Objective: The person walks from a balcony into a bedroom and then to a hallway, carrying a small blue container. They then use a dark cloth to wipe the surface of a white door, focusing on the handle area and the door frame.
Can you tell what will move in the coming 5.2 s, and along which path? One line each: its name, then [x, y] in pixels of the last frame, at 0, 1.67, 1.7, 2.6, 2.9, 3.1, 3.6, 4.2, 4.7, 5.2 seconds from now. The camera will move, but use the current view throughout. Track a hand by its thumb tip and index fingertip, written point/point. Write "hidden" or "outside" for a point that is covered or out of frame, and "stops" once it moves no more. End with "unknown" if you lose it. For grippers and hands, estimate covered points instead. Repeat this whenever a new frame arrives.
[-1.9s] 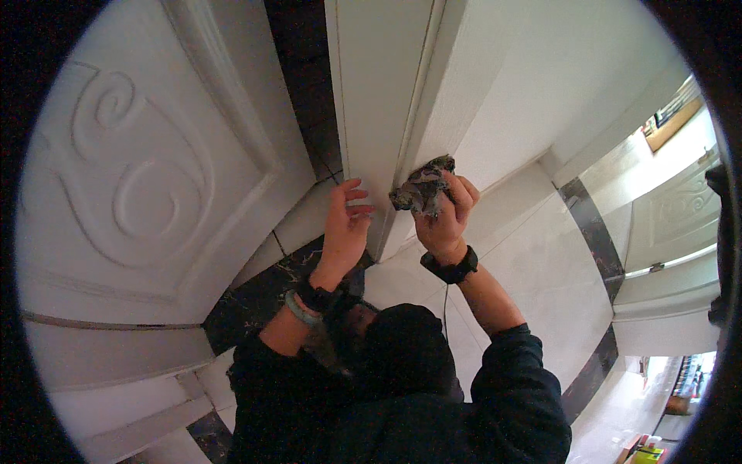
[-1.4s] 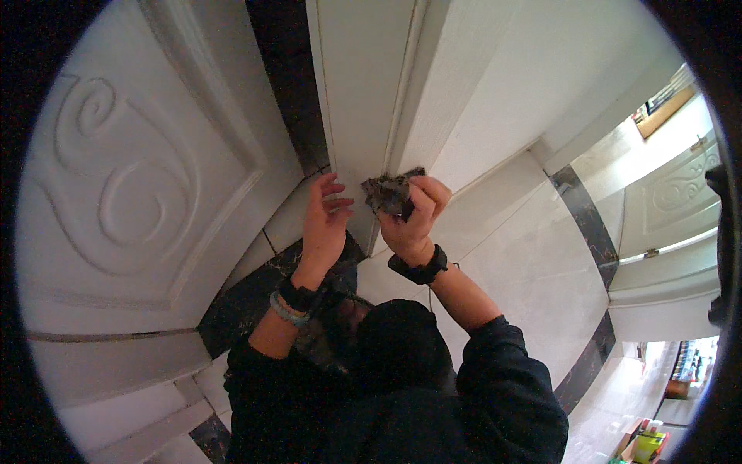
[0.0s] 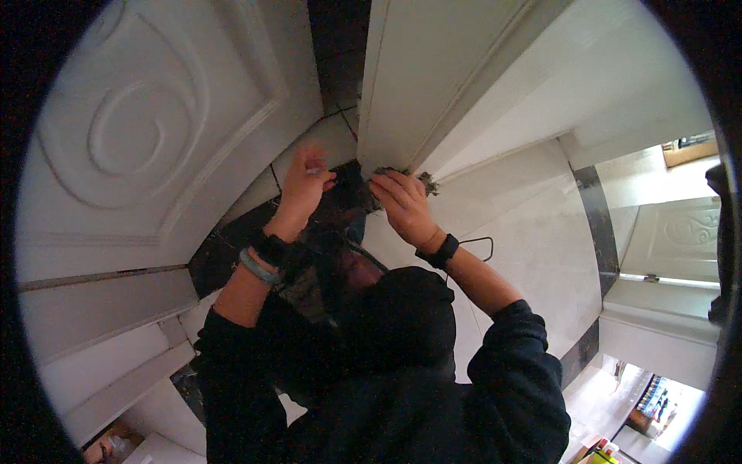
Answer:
dark grey cloth: [394, 182] [390, 215] [390, 217] [384, 190] [384, 192] [384, 195] [385, 195] [383, 197] stops
left hand: [330, 173]/[322, 153] [386, 209]/[385, 201] [385, 206]/[385, 200] [379, 176]/[378, 173] [383, 182]/[379, 177] stops
right hand: [388, 201]/[374, 188] [390, 219]/[393, 203] [389, 219]/[393, 202] [417, 175]/[425, 174] stops

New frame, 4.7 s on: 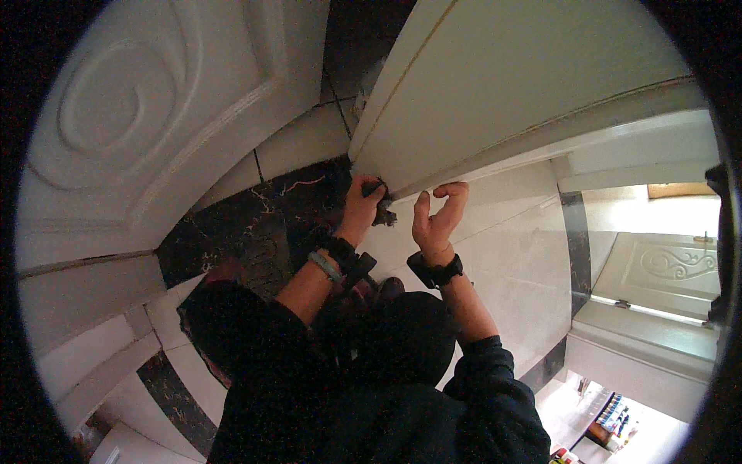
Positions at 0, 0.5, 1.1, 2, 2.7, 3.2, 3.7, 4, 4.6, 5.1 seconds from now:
dark grey cloth: [379, 200] [377, 200] [375, 197] [379, 195] [391, 191] [375, 217] [396, 223] [392, 181] [233, 138] [215, 151]
left hand: [383, 188]/[376, 183] [386, 190]/[379, 185] [386, 189]/[379, 181] [389, 193]/[382, 185] [396, 201]/[393, 186] [379, 209]/[370, 199] [395, 207]/[379, 183] [396, 178]/[376, 156] [229, 132]/[214, 133] [203, 148]/[190, 146]
right hand: [426, 192]/[437, 192] [427, 193]/[437, 193] [427, 194]/[438, 194] [423, 192]/[436, 191] [425, 191]/[438, 191] [424, 191]/[437, 189] [425, 191]/[436, 191] [388, 210]/[396, 199] [243, 6]/outside outside

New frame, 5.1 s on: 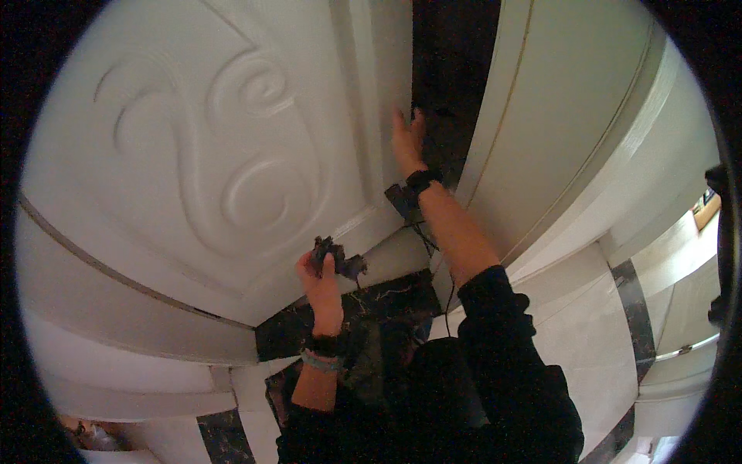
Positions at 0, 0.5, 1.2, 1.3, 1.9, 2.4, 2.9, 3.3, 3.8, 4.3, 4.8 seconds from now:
dark grey cloth: [336, 258] [332, 258] [351, 229] [369, 233] [423, 196] [373, 261] [385, 245] [386, 245] [372, 249] [287, 285] [267, 290]
white door with embossed swirls: [243, 133] [247, 136] [247, 141] [247, 141] [247, 141] [247, 141] [247, 141] [304, 212] [274, 234] [255, 239] [275, 211]
left hand: [329, 254]/[315, 251] [327, 253]/[312, 250] [344, 227]/[338, 219] [358, 222]/[353, 215] [406, 159]/[397, 139] [374, 262]/[373, 241] [384, 261]/[396, 244] [386, 260]/[390, 249] [373, 265]/[379, 250] [296, 295]/[288, 282] [272, 294]/[260, 285]
right hand: [395, 108]/[416, 105] [408, 121]/[414, 118] [363, 227]/[367, 192] [370, 251]/[371, 212] [421, 195]/[433, 177] [385, 278]/[385, 252] [396, 295]/[394, 284] [395, 290]/[394, 282] [390, 279]/[387, 270] [379, 267]/[376, 256] [362, 270]/[360, 263]

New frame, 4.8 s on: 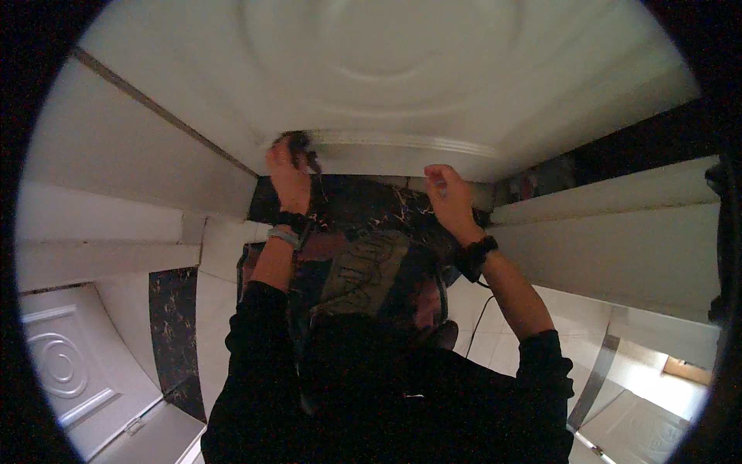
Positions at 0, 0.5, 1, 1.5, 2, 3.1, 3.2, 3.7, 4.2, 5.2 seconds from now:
dark grey cloth: [299, 147] [281, 149] [280, 147] [271, 148] [282, 145] [281, 82] [316, 102] [277, 104] [390, 135] [290, 77]
left hand: [303, 154]/[293, 137] [291, 151]/[278, 137] [284, 149]/[275, 141] [274, 146]/[262, 136] [283, 145]/[271, 135] [296, 98]/[294, 75] [328, 114]/[327, 90] [298, 117]/[295, 100] [375, 134]/[369, 119] [310, 155]/[308, 132]
right hand: [428, 182]/[429, 171] [397, 170]/[398, 163] [393, 177]/[393, 171] [383, 185]/[382, 178] [389, 190]/[390, 184] [397, 181]/[397, 176] [396, 181]/[396, 175] [403, 180]/[402, 173] [389, 141]/[400, 116] [305, 103]/[298, 69]

